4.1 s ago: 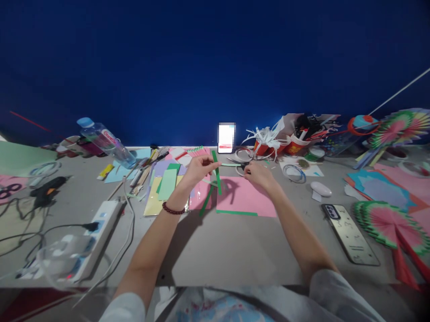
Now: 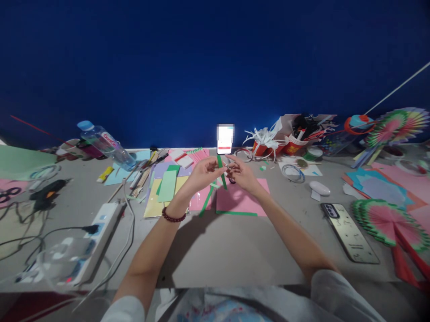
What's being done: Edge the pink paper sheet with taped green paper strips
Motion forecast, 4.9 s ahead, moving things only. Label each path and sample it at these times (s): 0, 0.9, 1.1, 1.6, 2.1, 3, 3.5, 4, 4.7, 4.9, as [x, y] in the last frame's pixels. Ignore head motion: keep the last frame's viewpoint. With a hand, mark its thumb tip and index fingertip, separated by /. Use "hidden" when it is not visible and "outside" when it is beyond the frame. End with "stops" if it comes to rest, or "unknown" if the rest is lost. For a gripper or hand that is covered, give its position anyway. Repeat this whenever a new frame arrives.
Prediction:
green paper strip: [222, 172] [212, 167] [215, 161] [223, 164] [224, 166] stops
white tape roll: [232, 167] [239, 179] [236, 183] [235, 179] [235, 180] [234, 184] [235, 181] stops
left hand: [228, 168]/[226, 169] [215, 156]/[213, 158] [216, 155]/[218, 160] [227, 168]/[231, 173] [228, 169]/[229, 178] [227, 165]/[224, 163] [224, 168]/[231, 167] [227, 168]/[231, 172] stops
right hand: [226, 171]/[223, 160] [232, 165]/[237, 171] [224, 171]/[231, 178] [228, 166]/[233, 174] [228, 166]/[232, 173] [225, 169]/[231, 177] [227, 167]/[233, 175] stops

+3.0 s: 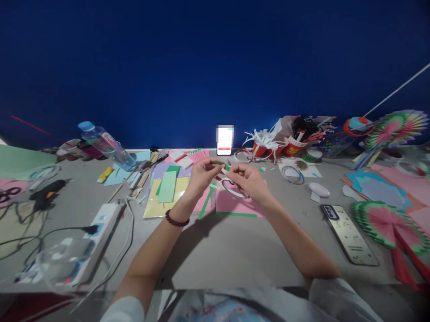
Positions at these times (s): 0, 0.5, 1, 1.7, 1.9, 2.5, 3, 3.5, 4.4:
left hand: [227, 166]/[224, 164] [224, 169]/[230, 169] [227, 169]/[231, 173] [228, 170]/[232, 172] [227, 171]/[232, 173] [228, 171]/[230, 176] [229, 171]/[231, 178] [229, 171]/[231, 177] [229, 172]/[234, 175]

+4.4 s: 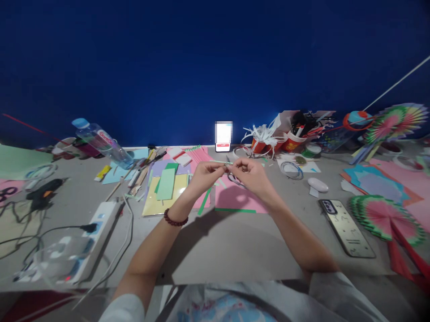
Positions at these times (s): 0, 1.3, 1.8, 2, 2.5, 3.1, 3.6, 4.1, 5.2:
left hand: [227, 169]/[232, 171] [225, 169]/[231, 171] [225, 165]/[229, 168] [225, 163]/[228, 168] [224, 161]/[227, 167] [224, 160]/[226, 167] [223, 160]/[226, 166] [227, 162]/[227, 166] [219, 155]/[223, 161]

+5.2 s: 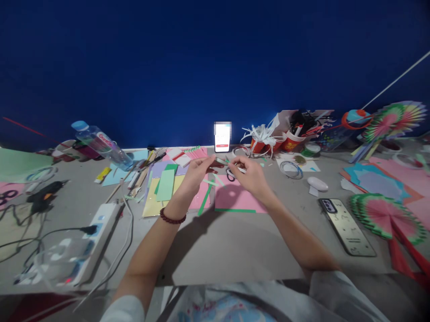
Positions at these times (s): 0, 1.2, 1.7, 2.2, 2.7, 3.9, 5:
green paper strip: [222, 163] [228, 162] [227, 157] [224, 159] [224, 156] [231, 171] [244, 185]
white tape roll: [236, 170] hidden hidden hidden hidden [243, 160] [243, 160]
left hand: [217, 155]/[222, 162] [234, 170]/[233, 171] [229, 167]/[230, 167] [230, 168]/[230, 168] [229, 168]/[231, 169] [241, 175]/[241, 176] [244, 186]/[246, 186]
right hand: [230, 164]/[230, 168] [237, 170]/[232, 173] [234, 169]/[228, 166] [235, 169]/[228, 161] [235, 170]/[227, 160] [250, 148]/[251, 144] [246, 185]/[243, 188]

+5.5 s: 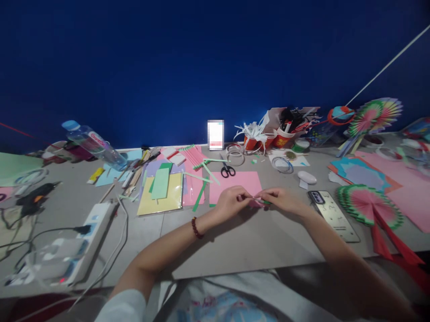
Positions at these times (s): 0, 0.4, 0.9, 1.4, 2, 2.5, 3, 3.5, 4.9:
left hand: [252, 199]/[252, 202] [256, 207]/[255, 208] [248, 202]/[244, 204] [245, 202]/[243, 205] [249, 210]/[250, 208] [249, 211]/[248, 208] [249, 211]/[248, 208] [247, 209]/[247, 209] [256, 225]/[258, 219]
right hand: [258, 195]/[255, 202] [263, 206]/[265, 209] [263, 203]/[266, 207] [263, 204]/[268, 209] [263, 205]/[268, 209] [266, 204]/[273, 207] stops

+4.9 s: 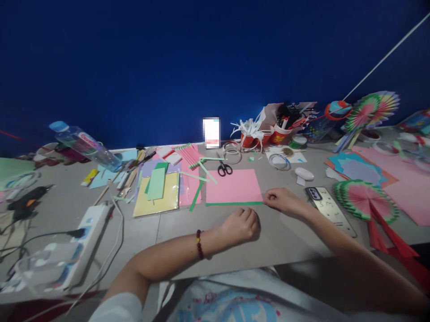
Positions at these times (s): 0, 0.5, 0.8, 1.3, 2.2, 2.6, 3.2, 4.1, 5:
left hand: [253, 223]/[255, 217] [253, 221]/[256, 212] [252, 221]/[255, 211] [253, 221]/[255, 211] [258, 220]/[262, 212] [260, 223]/[263, 210] [260, 224]/[262, 211] [261, 227]/[262, 215] [261, 225]/[262, 216]

